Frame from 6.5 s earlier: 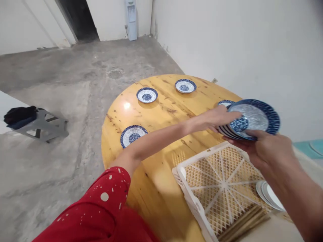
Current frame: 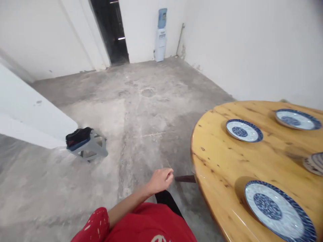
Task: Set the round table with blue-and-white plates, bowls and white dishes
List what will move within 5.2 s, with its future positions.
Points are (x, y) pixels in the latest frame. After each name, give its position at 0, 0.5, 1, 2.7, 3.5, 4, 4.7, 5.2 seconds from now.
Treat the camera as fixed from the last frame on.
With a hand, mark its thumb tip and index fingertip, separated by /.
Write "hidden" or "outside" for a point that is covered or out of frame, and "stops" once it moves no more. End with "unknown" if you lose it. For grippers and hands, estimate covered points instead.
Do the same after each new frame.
blue-and-white bowl: hidden hidden hidden outside (285, 207) (288, 208) (274, 200) (274, 200)
left hand: (170, 175)/(174, 174) (179, 144)/(180, 146) (222, 120)/(224, 122) outside (288, 192)/(286, 198) (285, 191)/(284, 198) outside outside

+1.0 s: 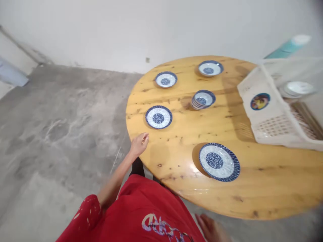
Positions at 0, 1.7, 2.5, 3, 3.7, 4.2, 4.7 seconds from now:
blue-and-white bowl: hidden (225, 92) (224, 161) (225, 160) (219, 162) stops
blue-and-white bowl: hidden hidden hidden hidden (206, 97) (205, 98) (198, 97)
left hand: (148, 138)/(150, 136) (210, 91)/(216, 88) (217, 151)/(218, 152) (216, 151)/(217, 152) (198, 92)/(196, 92) (197, 94)/(200, 93) (187, 94)/(190, 94)

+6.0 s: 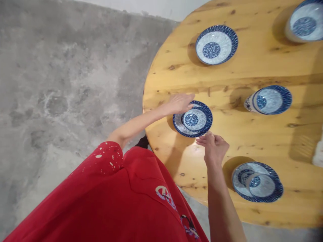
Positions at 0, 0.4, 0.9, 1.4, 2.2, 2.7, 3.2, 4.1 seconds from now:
left hand: (193, 102)/(191, 100) (171, 100)/(172, 100) (133, 131)/(136, 131) (119, 149)/(121, 149) (130, 123)/(133, 123) (112, 91)/(116, 94) (129, 67)/(131, 72) (260, 42)/(251, 52)
right hand: (206, 130)/(204, 137) (206, 143)/(206, 147) (195, 126)/(197, 129) unknown

